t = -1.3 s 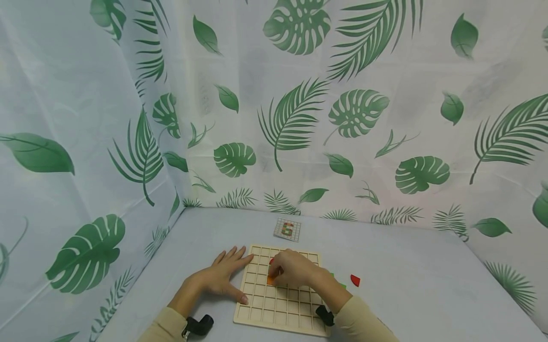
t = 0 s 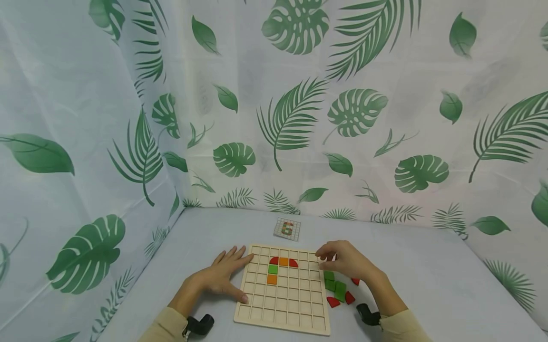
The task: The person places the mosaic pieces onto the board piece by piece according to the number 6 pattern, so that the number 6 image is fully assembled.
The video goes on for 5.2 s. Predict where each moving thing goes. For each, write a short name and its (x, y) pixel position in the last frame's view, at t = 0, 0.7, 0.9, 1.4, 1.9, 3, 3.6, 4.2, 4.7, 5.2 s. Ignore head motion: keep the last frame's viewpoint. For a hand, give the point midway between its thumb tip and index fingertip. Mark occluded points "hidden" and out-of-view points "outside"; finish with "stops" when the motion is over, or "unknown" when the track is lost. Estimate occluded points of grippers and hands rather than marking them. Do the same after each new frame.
green square tile: (329, 276) (329, 276) (329, 276) (328, 275) (326, 269) (296, 270) (286, 275) (282, 277) stops
right hand: (326, 261) (332, 268) (333, 270) (335, 273) (335, 268) (304, 267) (294, 272) (290, 275) (290, 280) (294, 277)

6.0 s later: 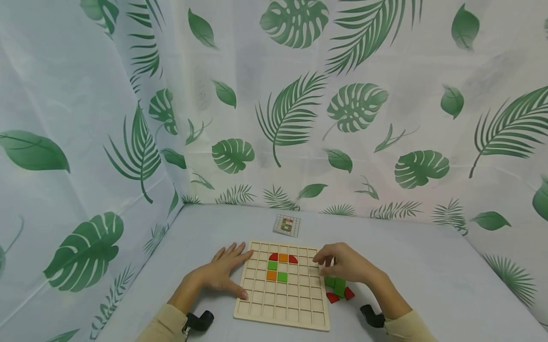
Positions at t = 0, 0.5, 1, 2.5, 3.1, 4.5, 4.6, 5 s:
red quarter-circle tile: (332, 297) (332, 297) (329, 296) (328, 285) (322, 272) (293, 277) stops
right hand: (325, 267) (328, 276) (337, 294) (334, 285) (329, 275) (299, 273) stops

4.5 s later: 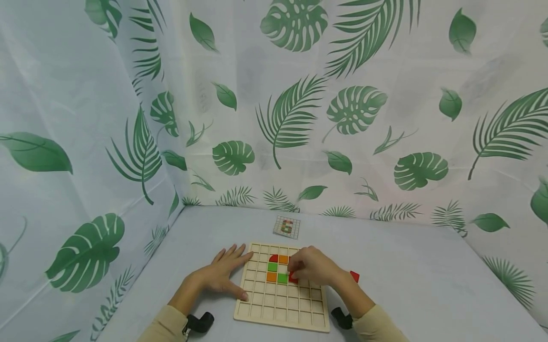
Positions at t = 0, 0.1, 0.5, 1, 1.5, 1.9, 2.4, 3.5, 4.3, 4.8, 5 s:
green square tile: (331, 280) (331, 280) (331, 280) (331, 280) (331, 280) (331, 280) (331, 280) (328, 279) (310, 261) (291, 262) (284, 268)
right hand: (299, 275) (299, 275) (299, 278) (299, 280) (306, 270) (321, 263) (336, 268) (335, 279) (318, 260) (299, 259) (293, 264)

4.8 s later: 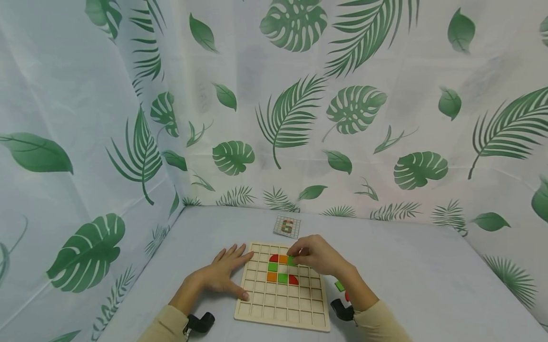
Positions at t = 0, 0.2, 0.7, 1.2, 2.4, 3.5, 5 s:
green square tile: (291, 261) (284, 268) (273, 277) (271, 283) (270, 287) stops
right hand: (299, 259) (293, 264) (281, 274) (279, 279) (278, 287) (289, 266) (345, 265)

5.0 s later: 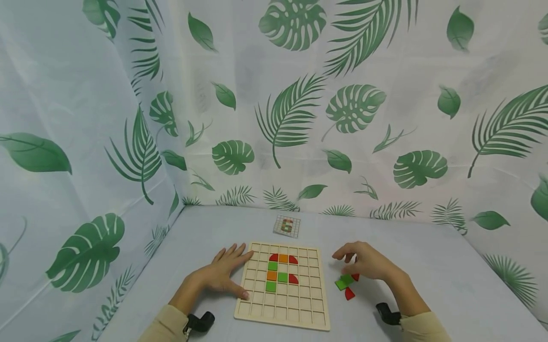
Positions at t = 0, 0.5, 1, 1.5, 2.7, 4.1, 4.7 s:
green square tile: (347, 278) (347, 278) (345, 277) (337, 263) (297, 269) (294, 288) (293, 289)
right hand: (345, 264) (352, 273) (354, 278) (344, 262) (305, 264) (301, 286) (302, 287)

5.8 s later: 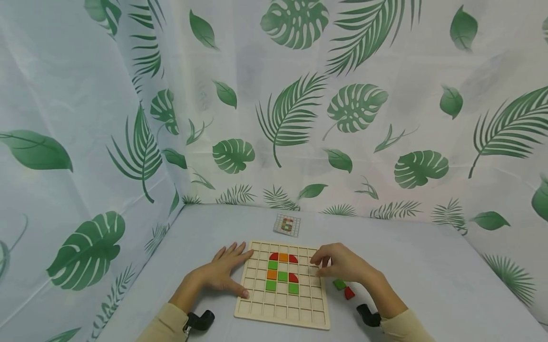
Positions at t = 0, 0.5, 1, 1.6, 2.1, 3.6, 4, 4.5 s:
red quarter-circle tile: (355, 274) (355, 274) (355, 274) (353, 273) (345, 262) (273, 292) (272, 297) (269, 296)
right hand: (322, 268) (343, 269) (360, 272) (361, 276) (348, 266) (278, 287) (277, 292) (276, 297)

